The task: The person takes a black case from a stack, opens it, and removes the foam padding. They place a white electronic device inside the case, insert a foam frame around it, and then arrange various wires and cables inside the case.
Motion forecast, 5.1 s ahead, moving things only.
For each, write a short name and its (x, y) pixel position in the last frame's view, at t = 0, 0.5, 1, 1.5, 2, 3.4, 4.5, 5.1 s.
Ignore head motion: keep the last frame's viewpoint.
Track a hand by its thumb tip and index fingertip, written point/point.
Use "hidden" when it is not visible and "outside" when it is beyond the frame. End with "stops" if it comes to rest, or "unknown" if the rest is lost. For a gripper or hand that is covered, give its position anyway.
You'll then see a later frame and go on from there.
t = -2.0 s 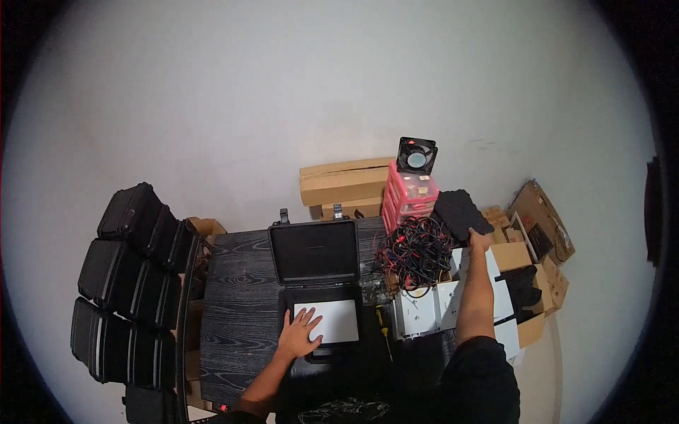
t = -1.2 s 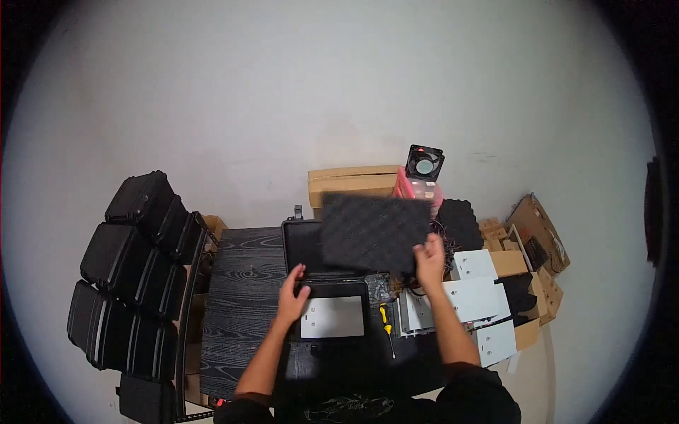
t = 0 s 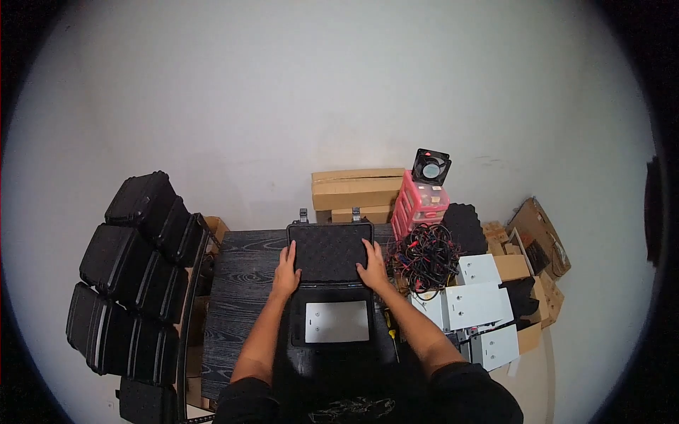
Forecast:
thin red and black wire: hidden hidden hidden hidden hidden (390, 286) (400, 272) (350, 328)
left hand: (299, 271)/(291, 241) (301, 277)/(294, 251) (306, 311)/(292, 293) (307, 316)/(292, 298) (307, 317)/(293, 298) (392, 307)/(398, 311) (337, 321)/(337, 336) (344, 321)/(350, 335)
right hand: (360, 264)/(366, 239) (359, 277)/(366, 248) (361, 303)/(369, 281) (402, 266)/(403, 259) (444, 246)/(447, 240) (400, 267)/(399, 260) (479, 199)/(480, 202) (354, 328)/(335, 318)

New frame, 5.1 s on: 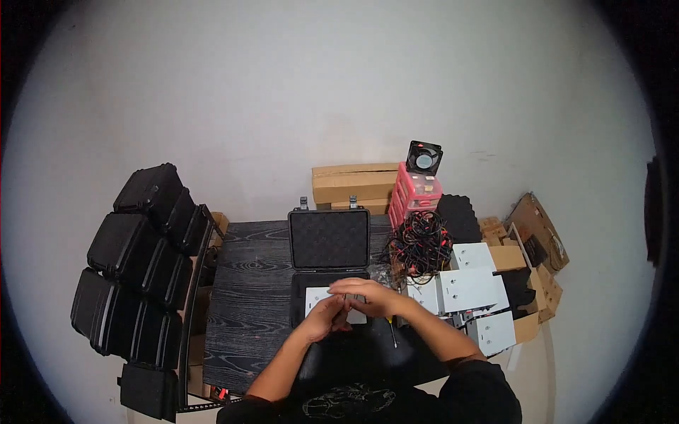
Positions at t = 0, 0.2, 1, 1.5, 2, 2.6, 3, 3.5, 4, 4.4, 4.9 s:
thin red and black wire: (346, 302) (345, 292) (342, 307) (343, 313) (347, 319) (347, 316) (340, 311) (342, 311) (332, 305) (350, 317) (332, 308)
left hand: (340, 296)/(346, 310) (337, 299)/(343, 313) (335, 297)/(342, 308) (340, 306)/(343, 314) (340, 324)/(343, 333) (342, 321)/(346, 334) (335, 306)/(346, 297) (339, 316)/(345, 328) (333, 300)/(339, 296) (348, 319)/(353, 324) (321, 301)/(340, 300)
right hand: (350, 302)/(332, 292) (356, 280)/(347, 276) (348, 296)/(344, 293) (347, 307)/(343, 308) (350, 315)/(349, 311) (350, 309)/(347, 305) (343, 316)/(344, 314) (350, 306)/(351, 304) (344, 318)/(344, 322) (354, 316)/(358, 313) (345, 311)/(341, 309)

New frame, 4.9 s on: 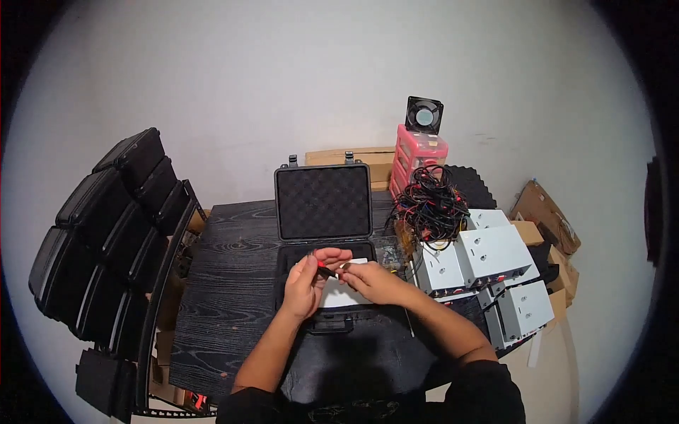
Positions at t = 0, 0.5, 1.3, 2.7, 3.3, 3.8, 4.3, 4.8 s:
thin red and black wire: (327, 269) (332, 266) (332, 268) (342, 297) (327, 266) (327, 272) (347, 289) (328, 258)
left hand: (310, 253)/(337, 252) (326, 260)/(351, 265) (311, 259)/(336, 268) (344, 285)/(352, 307) (330, 258)/(339, 262) (319, 256)/(347, 265) (346, 279)/(357, 312) (337, 263)/(341, 245)
right hand: (345, 277)/(340, 275) (354, 271)/(350, 270) (371, 283)/(367, 272) (354, 280)/(357, 276) (344, 292)/(346, 290) (345, 281)/(346, 290) (360, 274)/(360, 270) (349, 291)/(354, 288)

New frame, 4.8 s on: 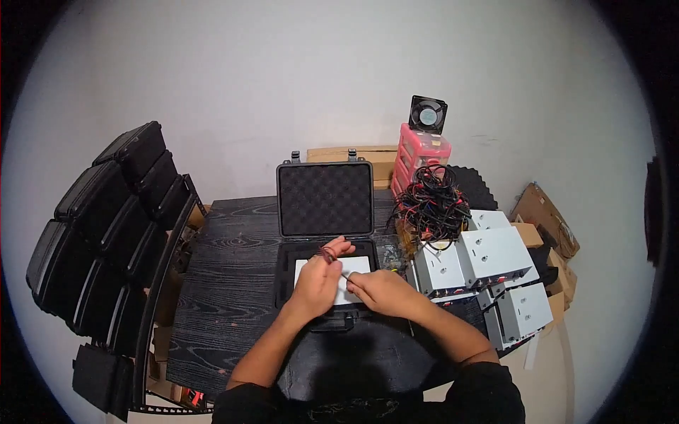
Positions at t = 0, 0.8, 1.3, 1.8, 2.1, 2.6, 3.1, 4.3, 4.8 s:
thin red and black wire: (330, 255) (322, 255) (346, 293) (346, 305) (333, 315) (319, 305) (301, 287) (278, 284) (279, 284)
left hand: (340, 261)/(344, 243) (304, 245)/(325, 227) (341, 277)/(360, 312) (352, 281)/(346, 300) (340, 292)/(350, 326) (317, 278)/(339, 305) (295, 269)/(311, 281) (278, 302)/(273, 276) (281, 300)/(277, 278)
right hand: (350, 289)/(355, 286) (367, 280)/(372, 276) (361, 284)/(361, 283) (351, 303)/(359, 296) (345, 316)/(339, 303) (338, 298)/(325, 291) (319, 281)/(304, 275) (286, 279)/(277, 275) (286, 288)/(285, 282)

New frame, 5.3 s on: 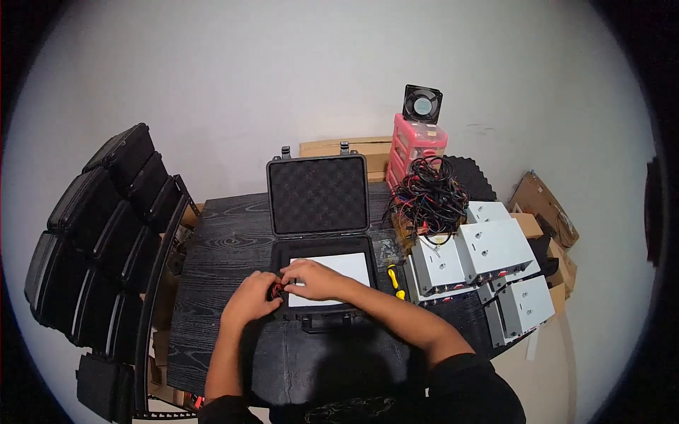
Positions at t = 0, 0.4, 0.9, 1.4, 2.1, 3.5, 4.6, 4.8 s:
thick black power cable: hidden hidden (434, 163) (430, 142) (336, 243) (314, 244) (329, 273) (332, 274)
left hand: (280, 301)/(278, 284) (279, 292)/(279, 286) (283, 292)/(283, 287) (295, 294)/(286, 284) (336, 272)/(331, 238) (281, 257)/(299, 257) (309, 270)/(321, 267) (339, 303)/(346, 287)
right hand: (289, 290)/(286, 284) (396, 169)/(400, 161) (443, 157)/(448, 152) (442, 131)/(444, 124) (335, 257)/(344, 228) (440, 159)/(436, 157) (322, 244)/(306, 242) (320, 231)/(305, 221)

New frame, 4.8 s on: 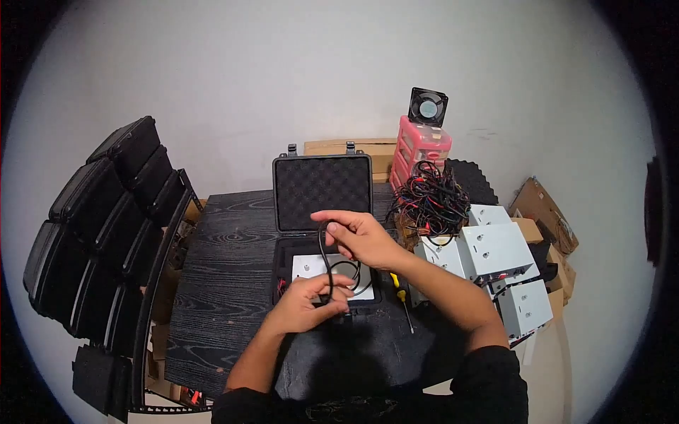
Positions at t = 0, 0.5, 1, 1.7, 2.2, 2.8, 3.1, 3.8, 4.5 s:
thick black power cable: (337, 270) (320, 276) (325, 269) (317, 287) (315, 275) (319, 281) (316, 270) (313, 286) (325, 277)
left hand: (343, 299)/(350, 284) (328, 273)/(323, 232) (330, 266)/(326, 261) (283, 258)/(317, 243) (266, 242)/(298, 249) (297, 260)/(316, 242) (317, 258)/(323, 259) (313, 269)/(339, 275) (333, 281)/(321, 283)
right hand: (327, 227)/(312, 217) (329, 281)/(320, 272) (348, 272)/(336, 260) (325, 275)/(321, 273) (339, 286)/(342, 294) (336, 300)/(330, 313) (341, 292)/(343, 293) (332, 277)/(319, 258) (337, 293)/(334, 305)

